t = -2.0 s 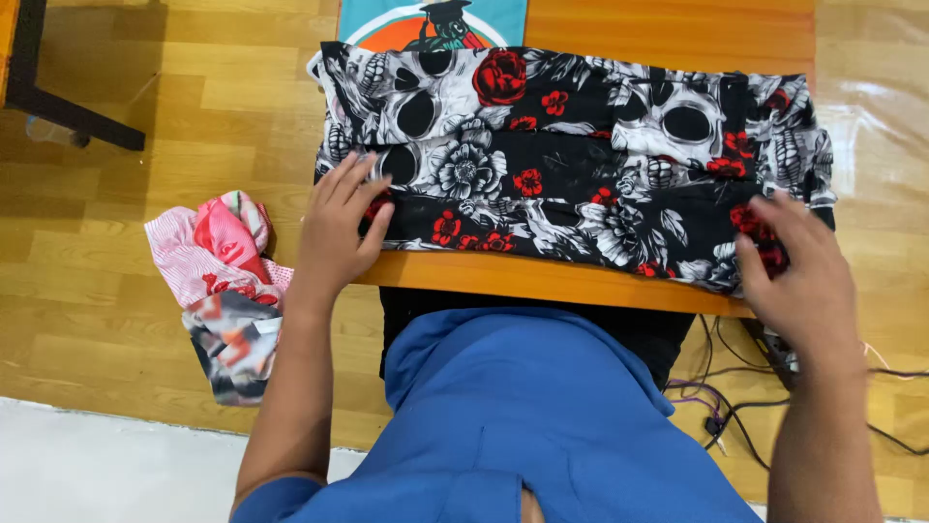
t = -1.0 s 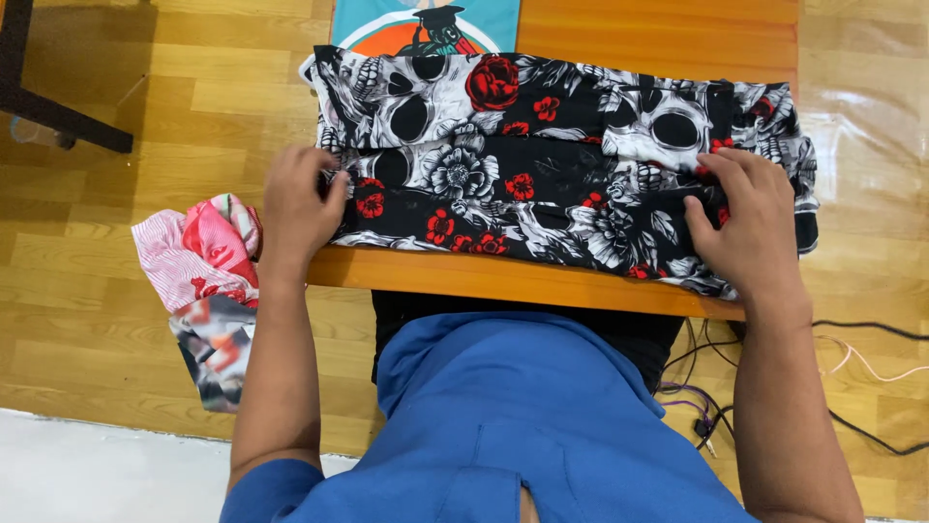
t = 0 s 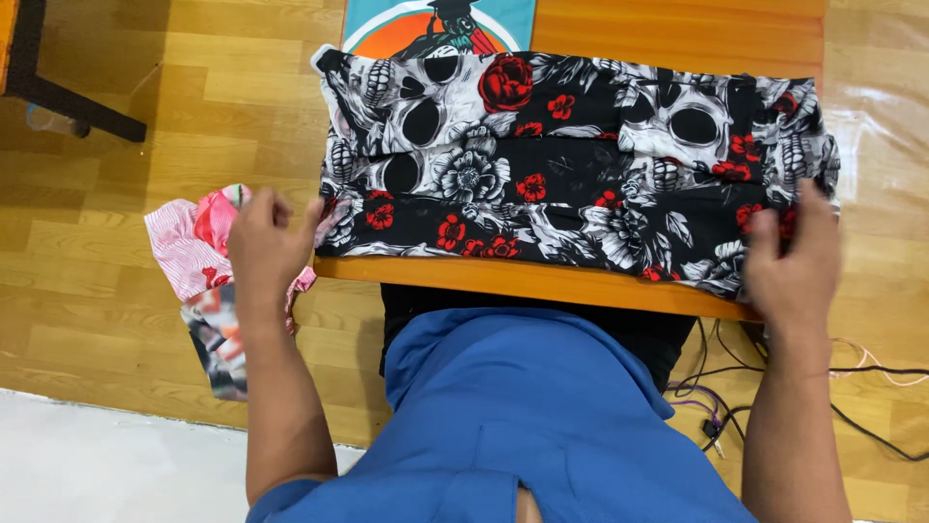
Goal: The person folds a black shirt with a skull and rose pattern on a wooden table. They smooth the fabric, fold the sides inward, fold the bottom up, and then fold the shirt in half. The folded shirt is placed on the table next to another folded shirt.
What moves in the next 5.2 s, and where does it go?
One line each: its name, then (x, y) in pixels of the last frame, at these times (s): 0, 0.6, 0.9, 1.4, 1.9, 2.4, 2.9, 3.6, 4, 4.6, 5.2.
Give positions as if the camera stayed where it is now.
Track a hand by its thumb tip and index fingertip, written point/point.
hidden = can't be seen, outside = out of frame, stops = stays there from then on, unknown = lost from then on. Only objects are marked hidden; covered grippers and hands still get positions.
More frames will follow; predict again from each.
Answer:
black shirt with skull and rose pattern: (578, 169) (575, 168) (578, 169) (577, 170) (573, 173) (579, 178) (590, 177) (583, 173) (614, 172) (617, 171) (619, 166)
left hand: (319, 202)/(287, 223) (407, 140)/(410, 139) (404, 141)/(401, 141) (370, 67)/(366, 68) (356, 73)/(334, 69) (344, 46)/(327, 45) (342, 206)/(361, 210) (353, 205)/(351, 209) (483, 231)/(478, 203) (472, 239)/(487, 227) (423, 180)/(441, 161)
right hand: (765, 216)/(804, 183) (705, 170)/(709, 149) (726, 170)/(726, 161) (749, 87)/(775, 61) (714, 69)/(748, 42) (378, 49)/(369, 13) (342, 65)/(345, 67) (353, 62)/(340, 59) (436, 25)/(458, 62) (454, 137)/(444, 110) (464, 112)/(458, 110)

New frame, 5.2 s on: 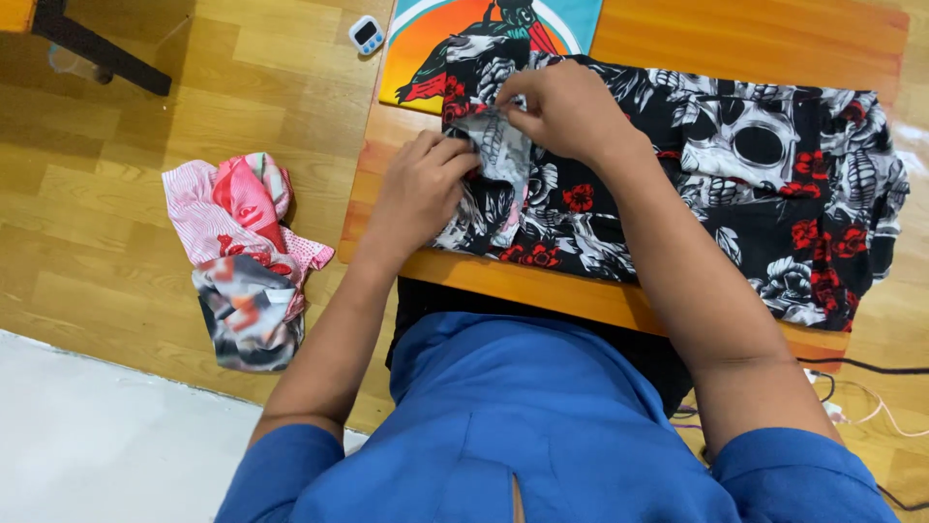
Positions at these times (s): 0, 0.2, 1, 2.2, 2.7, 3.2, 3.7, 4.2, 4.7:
black shirt with skull and rose pattern: (660, 183) (660, 183) (660, 187) (662, 188) (665, 187) (690, 186) (685, 182) stops
left hand: (456, 176)/(476, 158) (478, 158)/(496, 131) (497, 70)/(501, 51) (493, 60)/(485, 45) (495, 42)/(503, 32) (582, 32)/(586, 19) (552, 93)/(529, 91) (466, 256)/(464, 252) (558, 198)/(557, 198)
right hand: (505, 109)/(499, 106) (503, 120)/(498, 117) (491, 242)/(514, 232) (466, 235)/(473, 236) (489, 219)/(515, 255) (552, 245)/(571, 272) (550, 269)/(563, 290) (553, 268)/(563, 275) (590, 219)/(590, 224)

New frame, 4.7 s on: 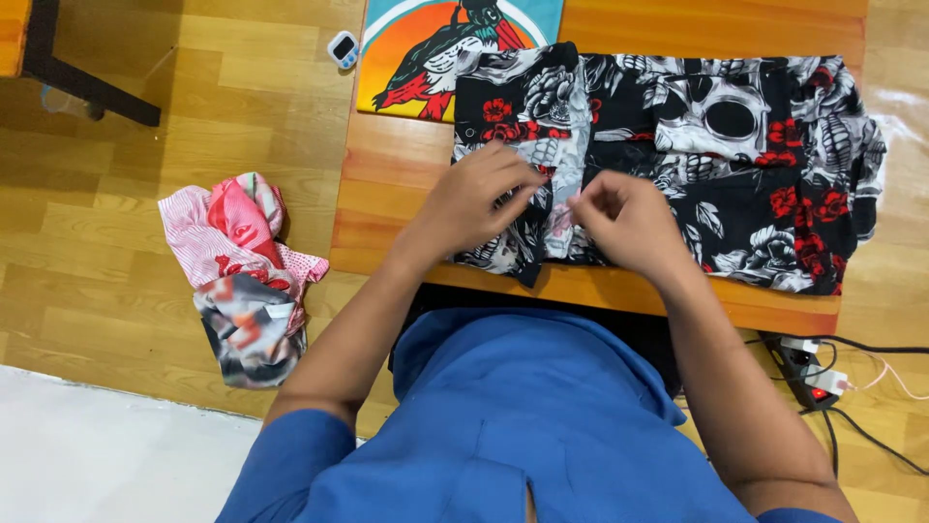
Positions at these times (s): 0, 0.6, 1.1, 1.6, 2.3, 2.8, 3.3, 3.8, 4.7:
left hand: (539, 190)/(538, 189) (533, 109)/(525, 110) (516, 260)/(512, 254) (496, 215)/(507, 216) (511, 244)/(508, 244) (506, 234)/(508, 215) (533, 268)/(535, 229) (521, 215)/(524, 213) (541, 237)/(572, 220)
right hand: (574, 207)/(575, 213) (571, 201)/(574, 210) (562, 230)/(560, 216) (546, 223)/(545, 208) (542, 237)/(543, 211) (542, 240)/(549, 191) (547, 240)/(540, 193) (547, 212)/(562, 158) (569, 202)/(574, 174)

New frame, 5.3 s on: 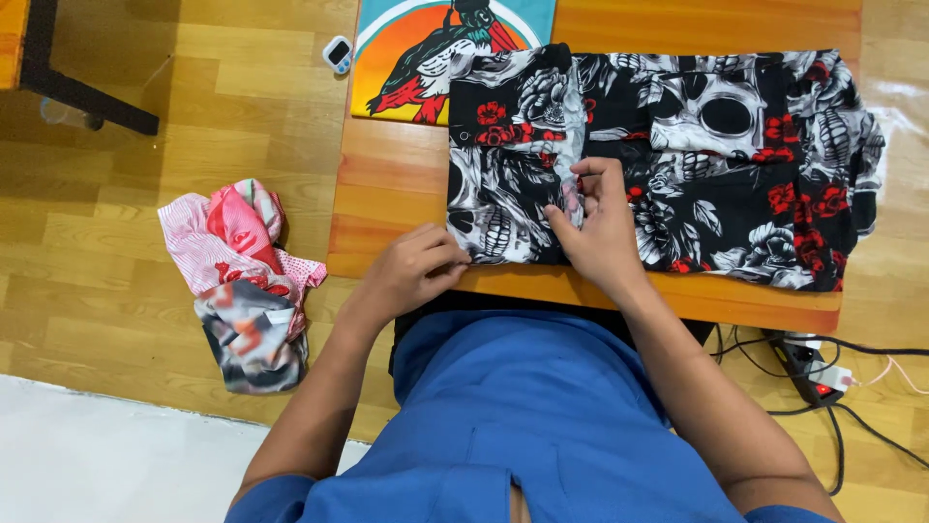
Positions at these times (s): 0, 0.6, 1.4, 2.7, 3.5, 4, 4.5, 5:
black shirt with skull and rose pattern: (658, 164) (657, 165) (654, 167) (656, 164) (621, 152) (621, 154) (600, 152) (603, 152)
left hand: (465, 266)/(465, 263) (538, 271)/(535, 245) (497, 86)/(491, 37) (472, 187)/(447, 203) (420, 166)/(403, 175) (522, 189)/(509, 130) (592, 196)/(594, 174) (679, 229)/(690, 170)
right hand: (553, 207)/(579, 168) (580, 206)/(590, 212) (510, 96)/(531, 41) (456, 33)/(500, 51) (456, 83)/(443, 49) (826, 155)/(813, 147) (742, 171)/(756, 168) (690, 185)/(708, 141)

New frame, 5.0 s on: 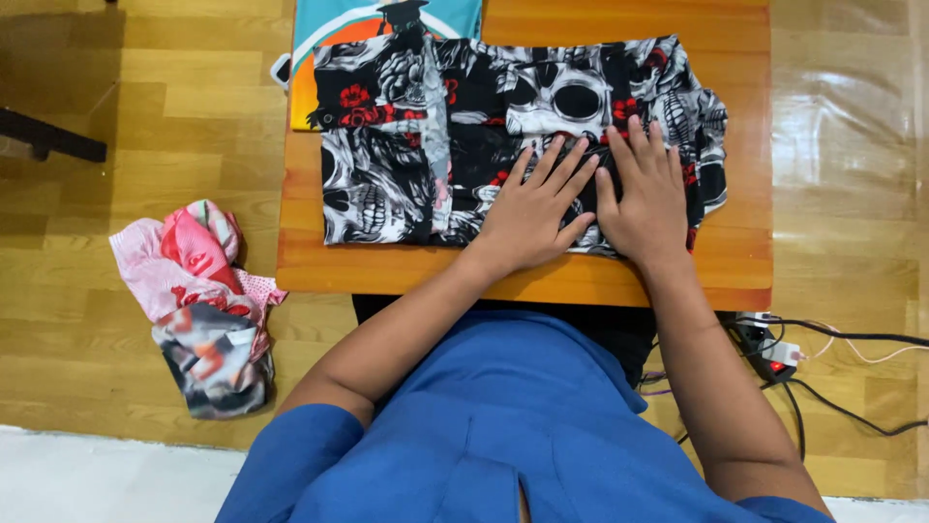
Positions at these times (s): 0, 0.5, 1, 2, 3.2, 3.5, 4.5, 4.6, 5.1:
black shirt with skull and rose pattern: (517, 145) (523, 144) (532, 151) (533, 152) (532, 157) (538, 167) stops
left hand: (594, 214)/(598, 157) (548, 209)/(558, 177) (416, 152)/(423, 139) (415, 143)/(426, 137) (315, 68)/(320, 83) (334, 59)/(325, 52) (323, 52)/(322, 60) stops
right hand: (599, 172)/(611, 129) (580, 199)/(592, 151) (433, 153)/(441, 158) (407, 229)/(416, 159) (353, 155)/(372, 145) (334, 163)/(324, 97) (330, 182)/(331, 112) (329, 183)/(331, 112) (326, 195)/(329, 112)

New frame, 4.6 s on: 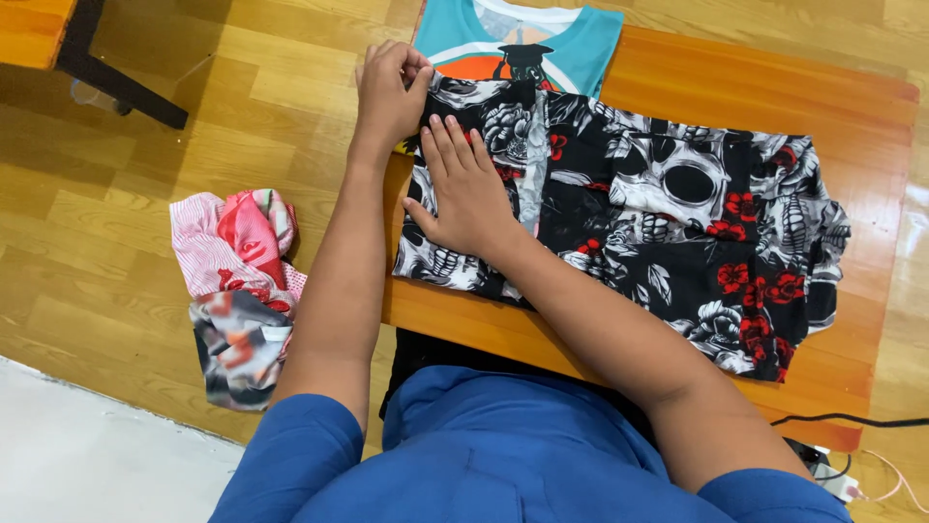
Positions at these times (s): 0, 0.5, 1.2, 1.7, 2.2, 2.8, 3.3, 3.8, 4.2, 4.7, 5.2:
left hand: (427, 69)/(425, 77) (423, 69)/(426, 75) (427, 99)/(450, 94) (440, 98)/(451, 68) (456, 222)/(439, 168) (467, 277)/(438, 277) (475, 80)/(485, 62) (480, 81)/(475, 85) (474, 81)/(470, 88) (452, 74)/(453, 79) (454, 77)/(447, 82)
right hand: (403, 198)/(423, 130) (398, 208)/(421, 130) (397, 210)/(422, 130) (398, 210)/(423, 132) (427, 185)/(424, 130) (428, 180)/(424, 128) (450, 167)/(439, 158) (529, 96)/(538, 67) (524, 76)/(521, 78) (507, 88)/(522, 94) (525, 90)/(538, 89)

